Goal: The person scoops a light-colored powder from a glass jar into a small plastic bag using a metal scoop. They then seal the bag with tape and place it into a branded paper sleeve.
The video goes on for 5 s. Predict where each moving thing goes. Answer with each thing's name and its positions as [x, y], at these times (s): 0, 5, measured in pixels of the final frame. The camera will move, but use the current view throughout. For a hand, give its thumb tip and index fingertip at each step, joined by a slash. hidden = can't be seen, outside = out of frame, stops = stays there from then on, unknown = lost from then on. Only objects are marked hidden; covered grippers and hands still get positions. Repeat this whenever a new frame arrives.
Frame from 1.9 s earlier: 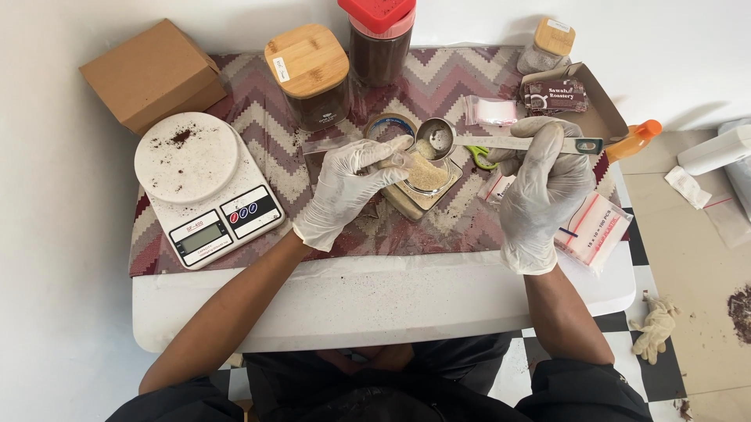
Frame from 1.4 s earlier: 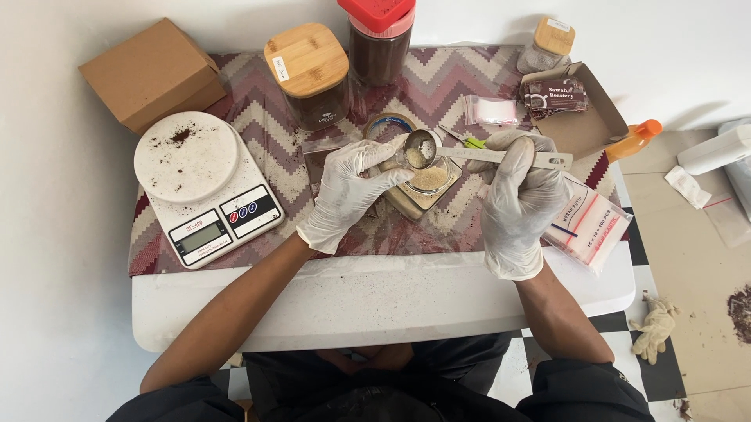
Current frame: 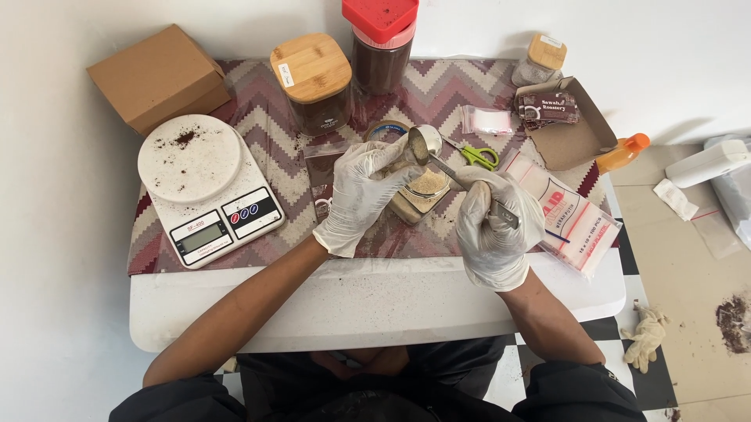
metal measuring scoop: [452, 175] [433, 181]
right hand: [479, 181]/[462, 176] [436, 213]/[431, 192]

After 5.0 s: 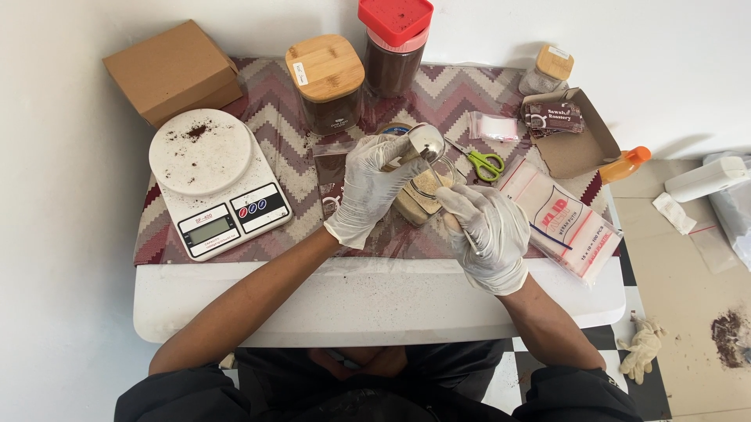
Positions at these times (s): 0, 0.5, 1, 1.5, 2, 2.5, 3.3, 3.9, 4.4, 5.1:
metal measuring scoop: [444, 182] [459, 177] [468, 168] [476, 169] [459, 170] [455, 172] [504, 159] [456, 159] [458, 152] [459, 124]
small clear plastic bag: hidden hidden [412, 160] [420, 162] [414, 164] [412, 164] [406, 156] [385, 150] [379, 144] [361, 141]
glass jar of light powder: [424, 193] [424, 193] [424, 193] [424, 193] [424, 193] [424, 193] [424, 193] [424, 193] [425, 183] [436, 160]
right hand: [445, 213]/[441, 192] [470, 200]/[458, 186] [500, 187]/[482, 178] [491, 182]/[483, 173] [468, 190]/[465, 175] [464, 191]/[455, 180] [540, 156]/[508, 158] [482, 127]/[461, 145] [433, 180]/[446, 143] [425, 166]/[448, 115]

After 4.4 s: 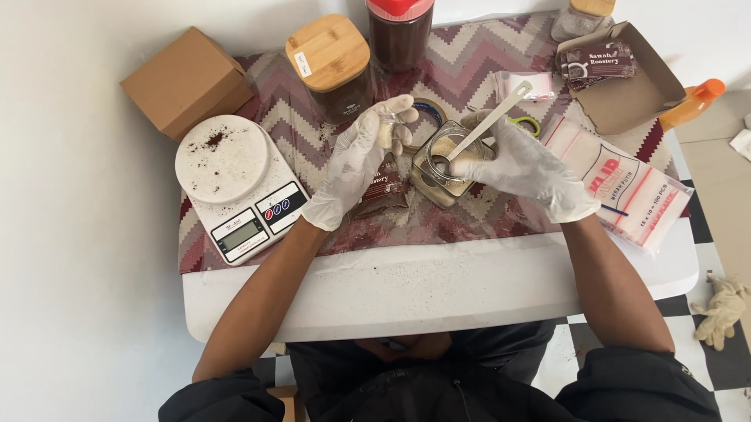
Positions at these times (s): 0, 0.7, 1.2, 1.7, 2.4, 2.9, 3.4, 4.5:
metal measuring scoop: [481, 128] [477, 98] [495, 6] outside [485, 25] stops
small clear plastic bag: [392, 131] [369, 133] [368, 141] [372, 155] [407, 163] [418, 155] [427, 154] [427, 153]
glass jar of light powder: [446, 168] [457, 142] [476, 45] [471, 38] [488, 41] stops
left hand: [371, 116]/[404, 99] [359, 118]/[392, 98] [360, 124]/[384, 102] [364, 135]/[395, 108] [404, 141]/[428, 118] [415, 138]/[422, 115] [427, 150]/[423, 138] [427, 157]/[423, 148]
right hand: [455, 163]/[467, 119] [443, 151]/[464, 89] [458, 49]/[499, 8] [448, 47]/[490, 9] [414, 149]/[415, 155] [425, 152]/[430, 144] [431, 152]/[436, 142] [426, 157]/[432, 147]

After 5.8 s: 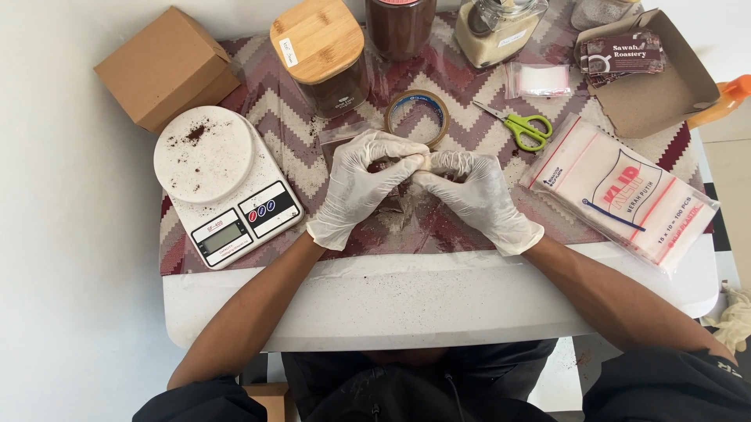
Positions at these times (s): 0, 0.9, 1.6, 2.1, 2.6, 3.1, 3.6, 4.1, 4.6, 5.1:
small clear plastic bag: [425, 163] [381, 148] [401, 175] [409, 191] stops
roll of clear tape: [417, 118] [417, 118] [417, 118] [417, 118] [417, 118] [421, 117] [407, 145] [414, 165] [407, 179] [398, 175]
left hand: [426, 161]/[425, 146] [379, 125]/[388, 116] [408, 158]/[410, 149] [390, 140]/[399, 119] [378, 138]/[399, 117] [371, 130]/[372, 92] [403, 150]/[397, 129] [407, 159]/[410, 150] [398, 143]/[400, 136] [386, 139]/[386, 133]
right hand: [409, 178]/[414, 165] [450, 156]/[468, 85] [437, 149]/[431, 143] [493, 102]/[493, 89] [436, 156]/[420, 121] [425, 151]/[429, 138] [412, 173]/[418, 163] [417, 161]/[422, 161] [471, 119]/[477, 109] [525, 136]/[514, 110]

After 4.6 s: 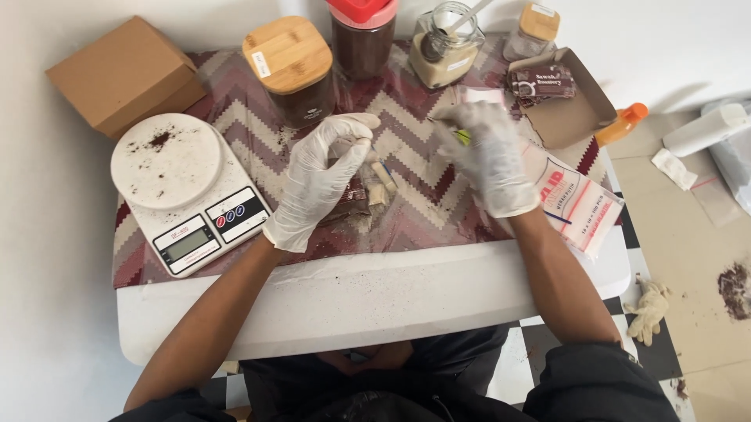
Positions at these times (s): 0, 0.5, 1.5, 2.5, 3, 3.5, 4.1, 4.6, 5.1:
small clear plastic bag: [377, 196] [377, 196] [377, 196] [377, 196] [377, 196] [377, 196] [377, 196] [375, 189] [380, 168]
roll of clear tape: [380, 173] [372, 170] [381, 176] [375, 170] [395, 161] [401, 150] [414, 141] stops
green-handled scissors: [461, 135] [461, 134] [412, 165] [430, 143] [443, 144] stops
left hand: [372, 142]/[373, 136] [362, 138]/[362, 132] [378, 148]/[381, 142] [370, 138]/[370, 129] [391, 153]/[394, 147] [392, 156]/[393, 150] [338, 129]/[345, 121] [344, 132]/[351, 125] [383, 149]/[382, 145]
right hand: [430, 128]/[435, 119] [474, 145]/[464, 124] [427, 176]/[418, 143] [424, 155]/[423, 140] [391, 163]/[388, 153] [396, 162]/[399, 172] [390, 165]/[406, 150] [367, 199]/[372, 182] [378, 171]/[379, 161]

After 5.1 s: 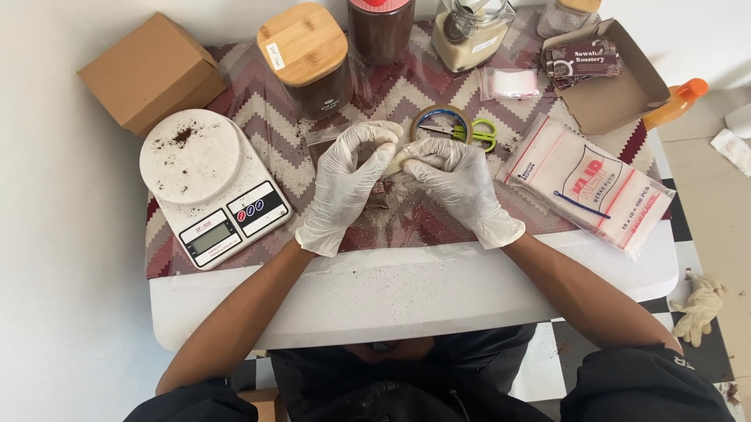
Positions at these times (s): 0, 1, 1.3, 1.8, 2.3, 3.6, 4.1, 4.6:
small clear plastic bag: [395, 164] [397, 175] [394, 176] [382, 155] [353, 161] hidden hidden hidden
roll of clear tape: [440, 130] [440, 130] [440, 130] [436, 135] [415, 135] [403, 194] stops
green-handled scissors: [469, 134] [469, 134] [469, 134] [469, 134] [469, 134] [469, 134] [461, 135] [443, 151]
left hand: [397, 145]/[397, 140] [402, 150]/[396, 145] [388, 140]/[385, 143] [392, 159]/[377, 138] [388, 159]/[371, 102] [394, 140]/[397, 136] [386, 143]/[396, 148] [394, 145]/[394, 137]
right hand: [394, 166]/[395, 156] [395, 173]/[394, 166] [398, 171]/[401, 165] [422, 149]/[426, 132] [426, 161]/[429, 149] [430, 141]/[433, 142] [469, 135]/[462, 116] [470, 152]/[452, 148]

